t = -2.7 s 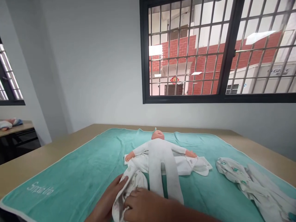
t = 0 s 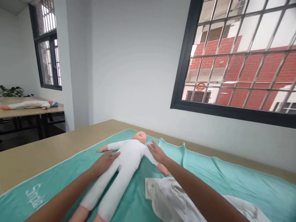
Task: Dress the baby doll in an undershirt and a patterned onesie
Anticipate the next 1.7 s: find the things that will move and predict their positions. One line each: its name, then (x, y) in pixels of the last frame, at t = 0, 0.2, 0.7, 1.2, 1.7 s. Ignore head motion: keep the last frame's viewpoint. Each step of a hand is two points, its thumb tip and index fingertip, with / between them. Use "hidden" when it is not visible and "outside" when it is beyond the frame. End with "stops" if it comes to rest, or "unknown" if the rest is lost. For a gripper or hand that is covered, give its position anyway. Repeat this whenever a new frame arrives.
white baby undershirt: (178, 200) (178, 200) (216, 220) outside (206, 221)
left hand: (120, 153)/(119, 153) (129, 170)/(133, 161) (175, 190)/(168, 183) (176, 186)/(174, 186) (189, 199)/(186, 189)

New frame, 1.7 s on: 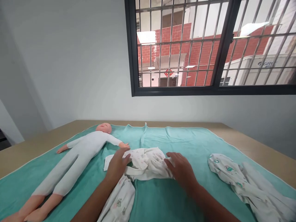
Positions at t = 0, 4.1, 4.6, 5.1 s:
teal-patterned baby pants: (233, 176) outside (190, 125) (157, 141)
left hand: (131, 155)/(132, 151) (207, 199)/(205, 191) unknown
right hand: (167, 161)/(165, 158) (255, 153)/(255, 158) (244, 47)/(240, 60) (207, 96)/(195, 93)

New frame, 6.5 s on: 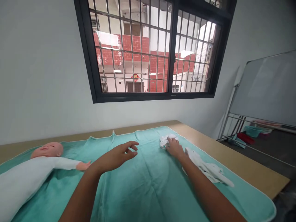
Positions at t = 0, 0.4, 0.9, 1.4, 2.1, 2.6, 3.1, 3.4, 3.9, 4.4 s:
teal-patterned long-sleeved baby top: (208, 168) (196, 173) (109, 162) (117, 142) (130, 140) (120, 147) (118, 162) (124, 139) (123, 169) (125, 166)
left hand: (136, 154)/(139, 146) (135, 160)/(136, 152) (128, 137)/(130, 133) (113, 134)/(109, 136) (113, 135)/(110, 137) (97, 134)/(98, 129) (101, 147)/(103, 139) (93, 133)/(93, 132) (101, 148)/(94, 154) (122, 156)/(121, 152)
right hand: (170, 146)/(170, 141) (197, 163)/(198, 162) (143, 122)/(143, 119) (136, 125)/(139, 128) (139, 137)/(142, 137) (139, 136)/(140, 134) (151, 129)/(154, 127) (148, 129)/(147, 130) (145, 135)/(146, 135) (138, 149)/(136, 146)

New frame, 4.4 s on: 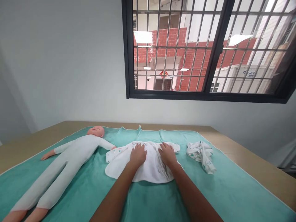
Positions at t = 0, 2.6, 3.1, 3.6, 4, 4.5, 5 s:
baby doll with white cloth body: (76, 154) (102, 142) (154, 153) (153, 158) (152, 155) (153, 154) (154, 153)
teal-patterned long-sleeved baby top: (149, 163) (128, 169) (128, 169) (128, 169) (128, 169) (125, 165) (125, 165)
left hand: (146, 152)/(145, 147) (94, 144)/(98, 140) (149, 155)/(146, 146) (144, 163)/(146, 160) (123, 157)/(122, 150) (123, 155)/(119, 142) unknown
right hand: (161, 149)/(160, 146) (113, 140)/(117, 132) (168, 151)/(163, 141) (165, 156)/(163, 152) (131, 154)/(129, 146) (128, 144)/(126, 140) (129, 144)/(127, 139)

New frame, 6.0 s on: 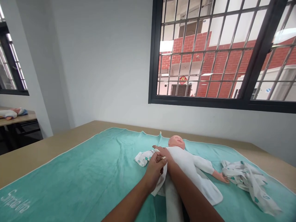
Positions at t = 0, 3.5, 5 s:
baby doll with white cloth body: (181, 168) (181, 182) (181, 182)
teal-patterned long-sleeved baby top: (160, 174) (187, 172) (177, 169)
left hand: (166, 157)/(164, 157) (168, 150)/(168, 150) (159, 178)/(155, 171)
right hand: (155, 153)/(152, 148) (180, 167)/(181, 166) (229, 190)/(225, 182)

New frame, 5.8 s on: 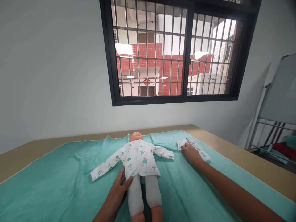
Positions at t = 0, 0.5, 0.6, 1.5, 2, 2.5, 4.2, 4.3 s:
teal-patterned baby pants: (194, 148) (168, 151) (158, 181) hidden hidden (150, 215) (150, 206) (148, 205)
left hand: (131, 174)/(128, 165) (126, 178)/(127, 170) (119, 180)/(122, 170) (118, 181)/(127, 180) outside (155, 174)/(156, 181) (156, 195)/(155, 195) (147, 177)/(149, 178)
right hand: (182, 151)/(182, 150) (189, 118)/(186, 123) (188, 121)/(186, 125) (159, 211)/(158, 189) (158, 195)/(165, 184) (154, 175)/(146, 179) (160, 170)/(151, 175) (157, 170)/(149, 172)

